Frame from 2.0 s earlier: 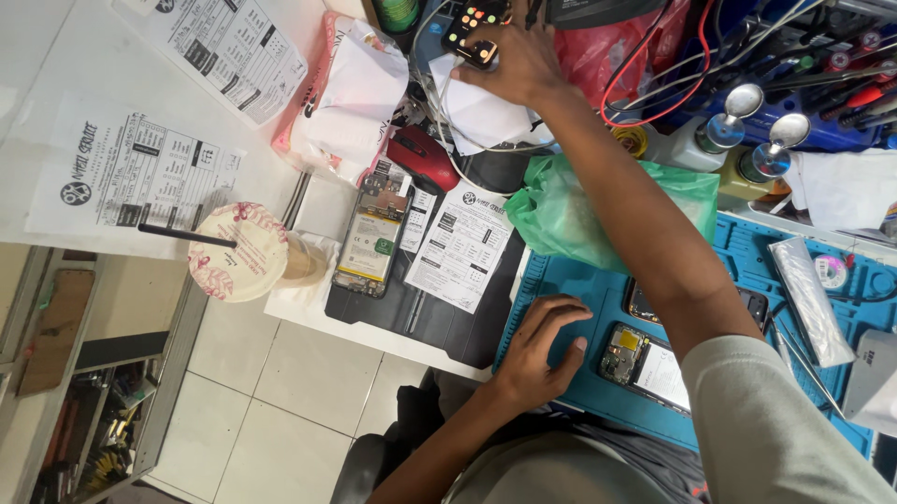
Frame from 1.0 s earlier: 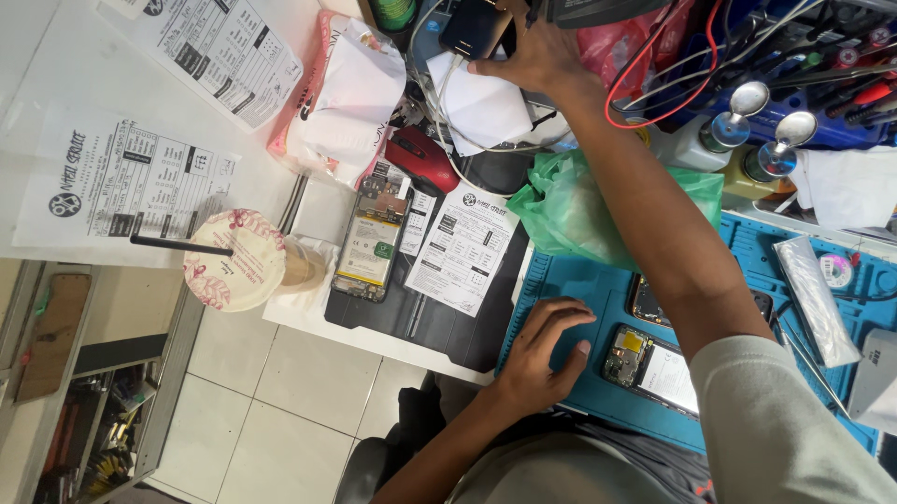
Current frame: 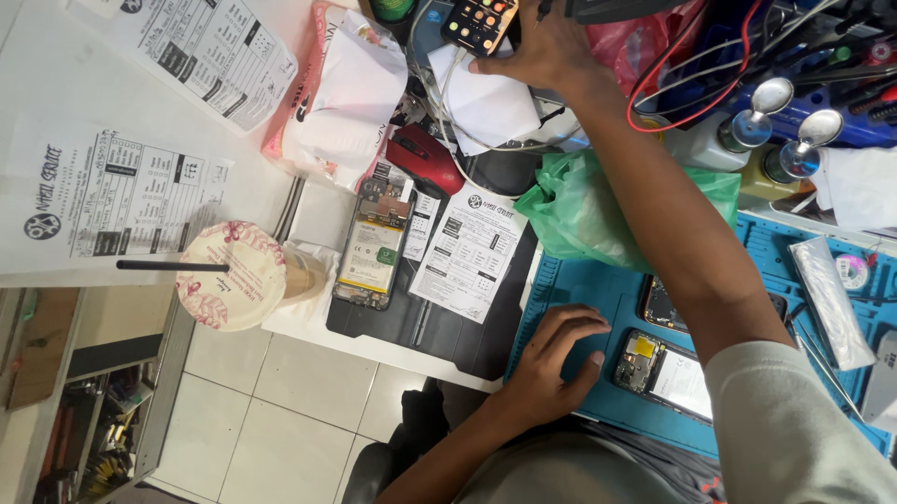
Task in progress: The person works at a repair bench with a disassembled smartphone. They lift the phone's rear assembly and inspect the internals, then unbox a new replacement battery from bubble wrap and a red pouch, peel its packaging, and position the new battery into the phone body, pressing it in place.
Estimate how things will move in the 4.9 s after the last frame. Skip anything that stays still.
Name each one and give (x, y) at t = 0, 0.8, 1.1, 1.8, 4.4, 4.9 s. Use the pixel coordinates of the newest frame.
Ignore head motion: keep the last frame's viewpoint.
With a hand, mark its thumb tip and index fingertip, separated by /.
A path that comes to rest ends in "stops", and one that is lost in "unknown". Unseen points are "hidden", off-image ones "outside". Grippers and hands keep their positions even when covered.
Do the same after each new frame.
right hand: (476, 73)/outside (511, 63)/outside (515, 62)/outside (519, 67)/outside unknown

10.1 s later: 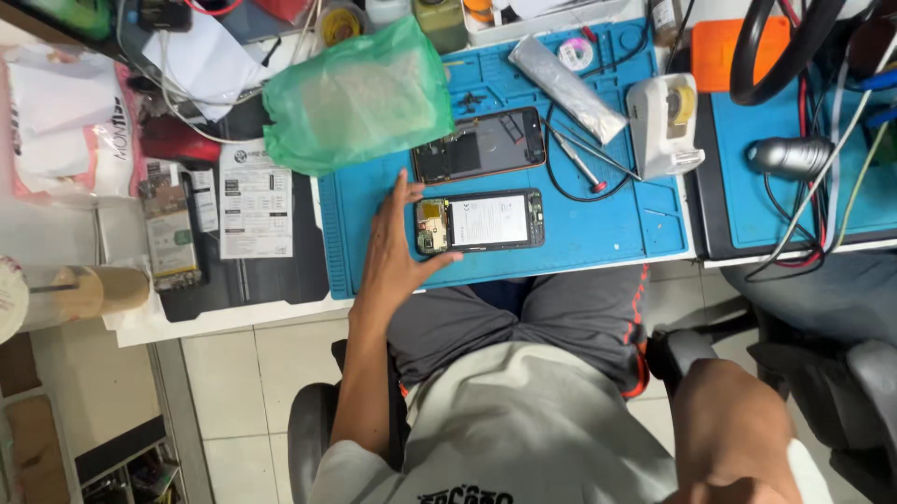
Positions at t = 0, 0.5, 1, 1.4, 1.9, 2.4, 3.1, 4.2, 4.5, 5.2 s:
opened smartphone with white battery: (479, 223) (479, 223) (479, 223) (479, 223) (484, 222) (476, 225) (465, 194) (448, 180) (485, 205) (485, 224)
left hand: (461, 261)/(398, 172) (477, 261)/(418, 174) (470, 260)/(455, 210) (467, 262)/(455, 214) (461, 264)/(449, 209) (465, 264)/(452, 211) (473, 190)/(391, 120) (469, 175)/(392, 118) (449, 253)/(424, 166) (454, 225)/(456, 214)
right hand: outside (885, 493)/(714, 470) (585, 303)/(635, 257) (598, 280)/(630, 255) (567, 220)/(561, 209) (483, 235)/(467, 198) (509, 215)/(492, 180) (501, 237)/(482, 193) (513, 258)/(511, 170) (515, 269)/(501, 198)

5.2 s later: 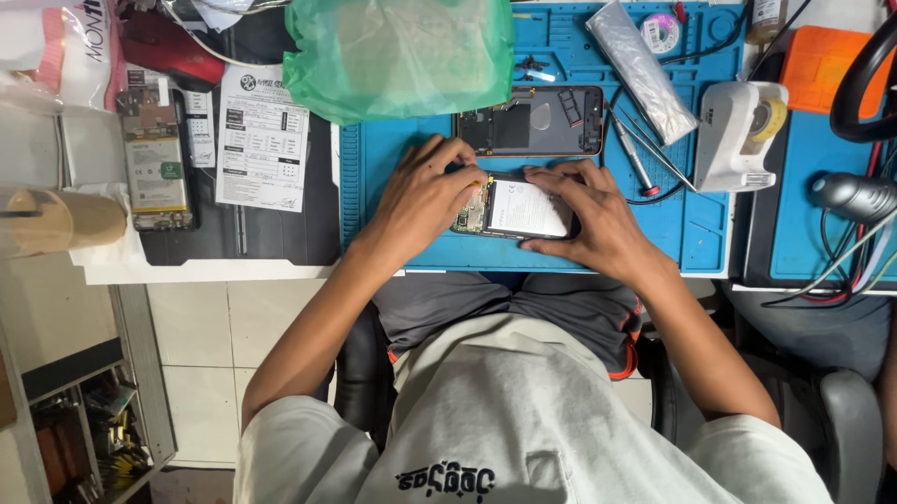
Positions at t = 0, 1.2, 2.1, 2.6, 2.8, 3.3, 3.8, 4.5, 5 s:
green plastic bag: (401, 56) (401, 56) (401, 56) (401, 56) (401, 56) (401, 56) (401, 56) (386, 39) (389, 21)
left hand: (472, 195)/(476, 183) (468, 191)/(471, 181) (462, 204)/(473, 184) (477, 206)/(474, 193) (483, 207)/(476, 192) (486, 194)/(478, 186) (483, 197)/(478, 181) (335, 17)/(334, 7) (361, 28)/outside
right hand: (528, 251)/(529, 175) (526, 254)/(527, 172) (581, 210)/(582, 199) (594, 213)/(585, 200) (601, 210)/(593, 193) (602, 199)/(593, 194) (578, 196)/(586, 186) (459, 89)/outside (464, 63)/outside

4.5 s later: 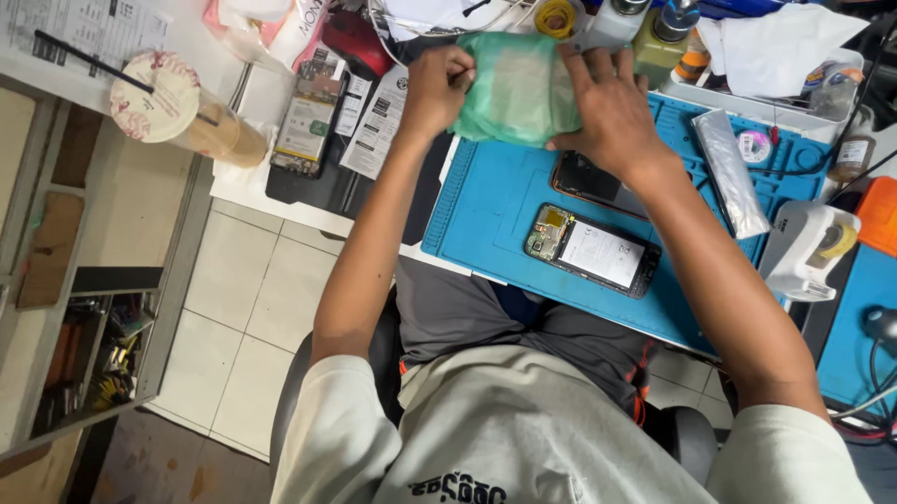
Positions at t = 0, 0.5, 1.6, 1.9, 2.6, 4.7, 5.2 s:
green plastic bag: (516, 90) (530, 75) (565, 86) (557, 85) (525, 80) hidden hidden
bubble-wrapped red and white package: hidden (528, 67) (477, 42) (464, 42) (517, 50) (704, 253) (695, 252)
left hand: (471, 65)/(473, 58) (491, 78)/(501, 41) (441, 17)/outside (440, 29)/(441, 9) (504, 54)/(490, 45) unknown
right hand: (554, 150)/(561, 46) (568, 129)/(577, 41) (625, 123)/(617, 76) (599, 141)/(604, 56) (499, 109)/outside (820, 244)/(771, 185) (808, 244)/(759, 191)

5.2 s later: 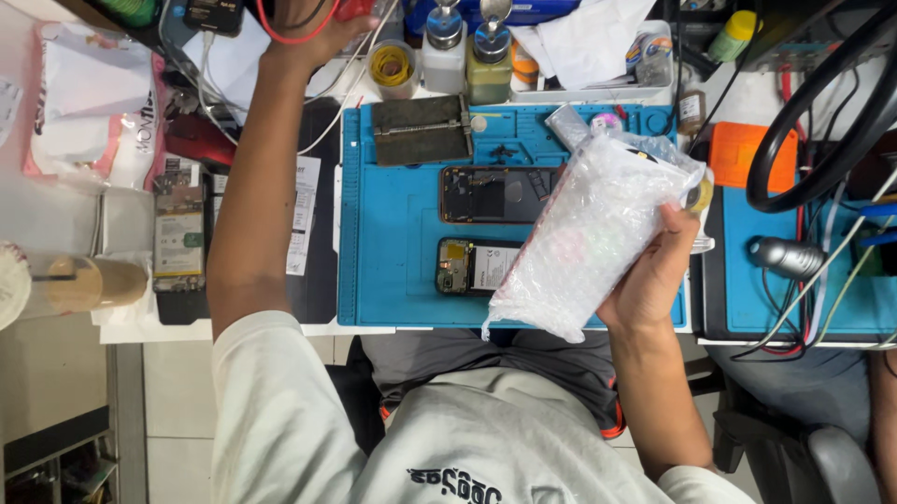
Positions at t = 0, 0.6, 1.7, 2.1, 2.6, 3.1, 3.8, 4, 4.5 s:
bubble-wrapped red and white package: (591, 235) (522, 242) (509, 258) (518, 253) (507, 242) (525, 243) (499, 254) (492, 257) (507, 252)
right hand: (677, 202)/(626, 163) (574, 207)/(577, 144) (537, 264)/(534, 241) (531, 269)/(550, 253) (524, 266)/(543, 257) (523, 269)/(537, 257) (545, 240)/(545, 210) (492, 302)/(484, 263) (493, 302)/(493, 281)

